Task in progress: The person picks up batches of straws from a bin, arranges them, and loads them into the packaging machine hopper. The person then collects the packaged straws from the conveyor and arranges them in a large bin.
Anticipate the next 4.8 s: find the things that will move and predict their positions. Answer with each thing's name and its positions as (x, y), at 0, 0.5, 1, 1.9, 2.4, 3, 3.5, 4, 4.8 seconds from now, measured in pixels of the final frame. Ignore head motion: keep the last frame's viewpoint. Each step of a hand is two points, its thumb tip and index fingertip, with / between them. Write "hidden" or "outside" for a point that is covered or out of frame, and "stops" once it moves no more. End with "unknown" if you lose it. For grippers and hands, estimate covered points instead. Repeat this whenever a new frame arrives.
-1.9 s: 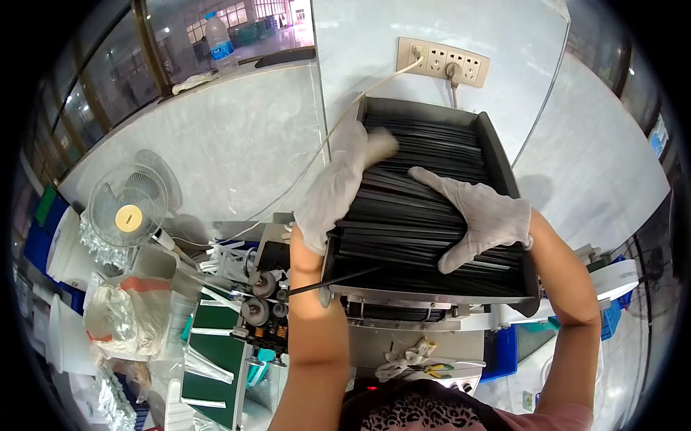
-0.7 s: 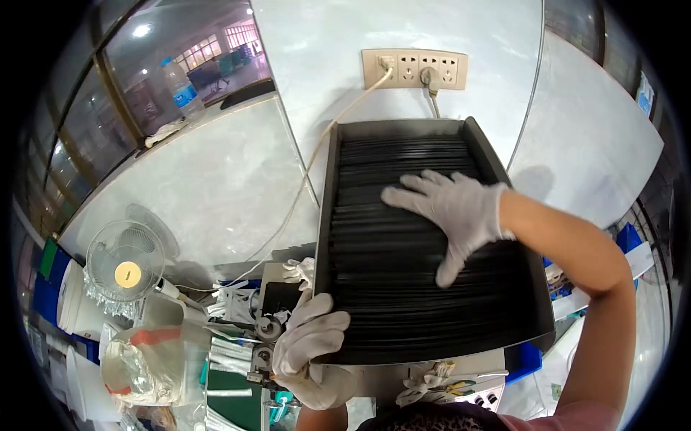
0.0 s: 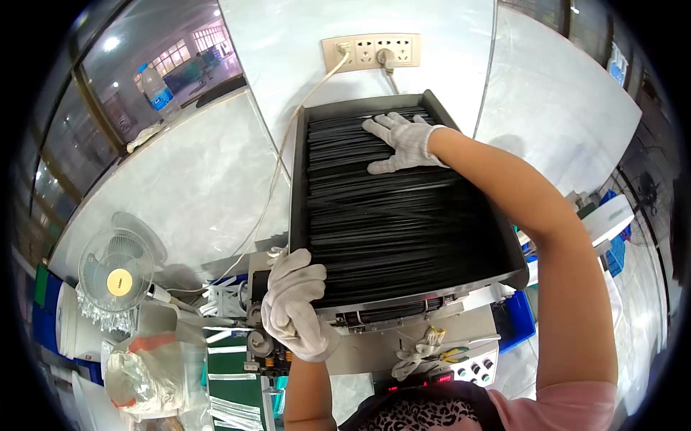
bundle of black straws: (387, 205) (377, 227) (385, 203) stops
left hand: (329, 316)/(314, 291) (300, 338)/(299, 334) (400, 389)/(398, 388) (403, 382)/(401, 383) (408, 387)/(406, 386) (292, 337)/(283, 328) (334, 207)/(327, 203) (324, 224)/(319, 216) (250, 366)/(241, 360)
right hand: (373, 173)/(372, 123) (411, 286)/(384, 233) (462, 293)/(440, 266) (432, 316)/(416, 284) (427, 309)/(416, 278) (483, 360)/(481, 352) (484, 369)/(478, 362) (464, 356)/(458, 346) (432, 384)/(422, 369)

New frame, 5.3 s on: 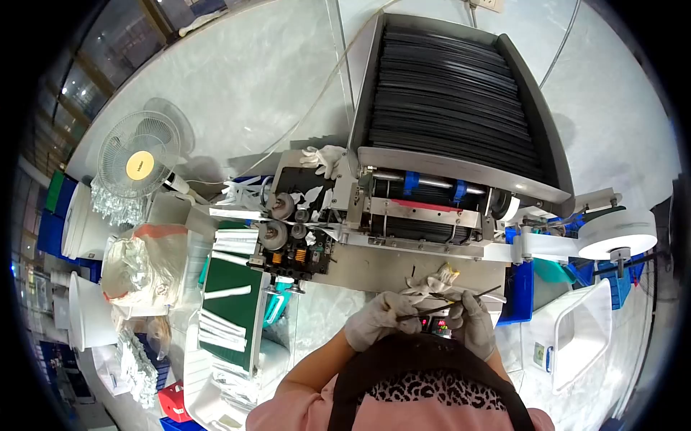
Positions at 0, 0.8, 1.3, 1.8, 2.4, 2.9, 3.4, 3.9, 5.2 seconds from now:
left hand: (403, 317)/(404, 318) (416, 320)/(418, 325) (408, 354)/(405, 358) (375, 406)/(376, 402) outside outside outside outside outside
right hand: (469, 291)/(454, 295) (525, 338)/(529, 337) (439, 370)/(439, 370) (390, 426)/(395, 421) outside outside outside outside outside

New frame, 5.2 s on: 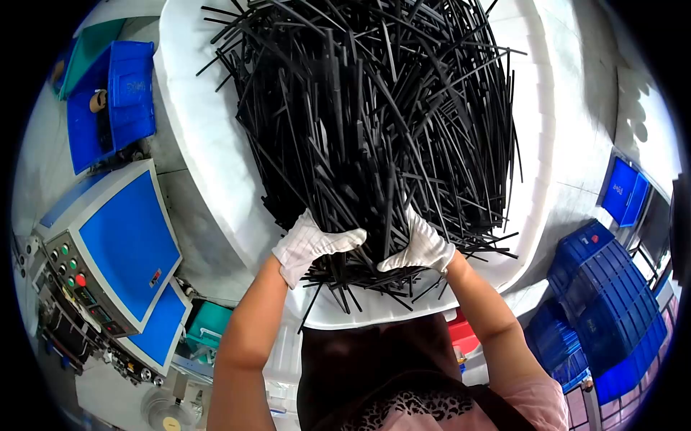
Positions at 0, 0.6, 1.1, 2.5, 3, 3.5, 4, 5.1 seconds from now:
bundle of black straws: (356, 183) (354, 166) (367, 156) (367, 165) (363, 185) (360, 187) (386, 180) (422, 204)
left hand: (353, 240)/(358, 225) (355, 189)/(356, 170) (382, 196)/(365, 169) (362, 154)/(368, 125) (384, 235)/(370, 172) (376, 245)/(367, 215) (400, 225)/(379, 183) (432, 242)/(421, 213)
right hand: (378, 267)/(402, 184) (381, 225)/(378, 156) (381, 221)/(385, 163) (413, 184)/(388, 146) (372, 250)/(378, 206) (365, 264)/(370, 217) (380, 246)/(385, 180) (430, 251)/(428, 218)

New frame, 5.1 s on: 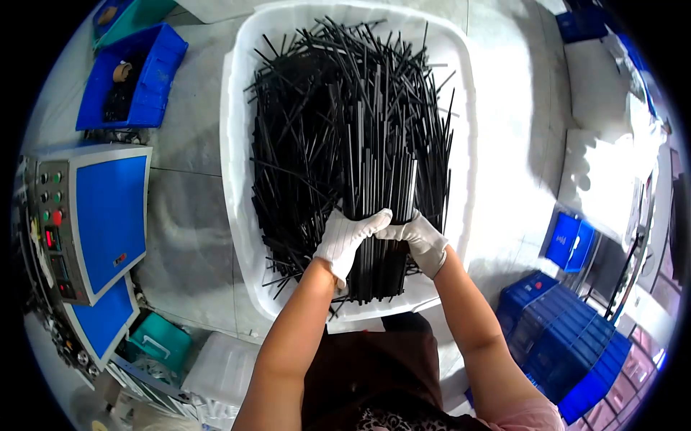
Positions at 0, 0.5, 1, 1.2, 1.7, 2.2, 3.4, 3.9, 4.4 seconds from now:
bundle of black straws: (378, 199) (405, 208) (337, 247) (306, 238) (317, 172) (356, 240) (341, 208) (390, 242) outside
left hand: (384, 218)/(377, 208) (429, 229)/(413, 219) (346, 250)/(353, 238) (307, 243)/(322, 230) (312, 185)/(319, 172) (361, 258)/(354, 245) (345, 245)/(341, 224) (401, 278)/(381, 247) outside/(483, 427)
right hand: (382, 234)/(381, 214) (430, 243)/(417, 221) (360, 262)/(339, 246) (313, 251)/(303, 230) (335, 184)/(327, 178) (366, 257)/(363, 244) (354, 214)/(347, 205) (396, 264)/(384, 245) outside

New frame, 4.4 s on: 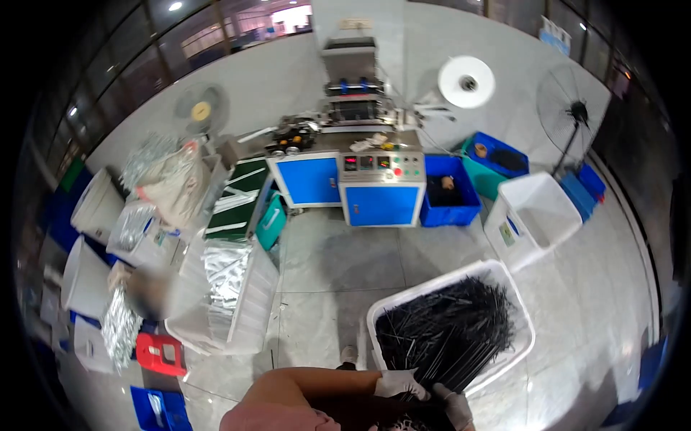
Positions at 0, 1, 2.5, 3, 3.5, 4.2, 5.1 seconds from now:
bundle of black straws: (445, 372) (299, 213) (343, 39) (348, 43) (348, 49) (351, 52) (345, 48)
left hand: (425, 386)/(432, 387) (278, 239)/(288, 238) (356, 38)/(352, 38) (356, 38)/(358, 43) (324, 51)/(324, 51) (325, 51)/(323, 51) (323, 37)/(321, 35)
right hand: (442, 384)/(440, 374) (322, 233)/(315, 227) (340, 39)/(338, 39) (352, 50)/(345, 43) (355, 55)/(343, 41) (349, 55)/(346, 48) (348, 57)/(343, 50)

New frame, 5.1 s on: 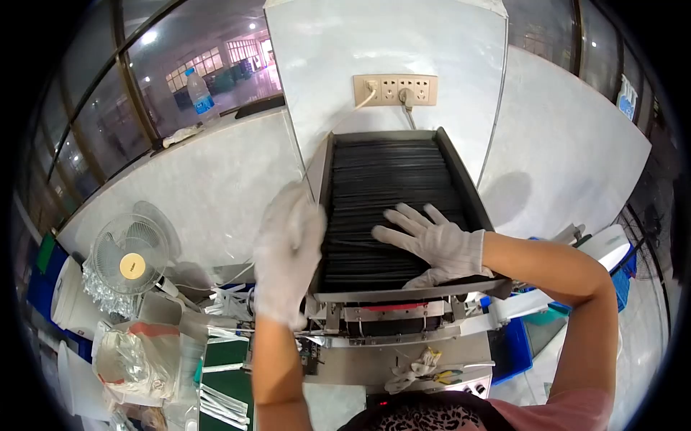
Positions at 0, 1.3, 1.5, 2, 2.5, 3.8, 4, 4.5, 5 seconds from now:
bunch of white wrapped straws: hidden hidden hidden hidden (195, 405) (195, 405) (219, 406) outside outside
left hand: (315, 224)/(305, 198) (407, 420)/(404, 418) (417, 429)/(412, 426) outside outside outside outside outside outside
right hand: (407, 288)/(384, 230) (421, 298)/(410, 276) (418, 298)/(413, 275) (424, 285)/(419, 269) (388, 392)/(387, 356) outside/(233, 428) (221, 410)/(219, 394) outside outside

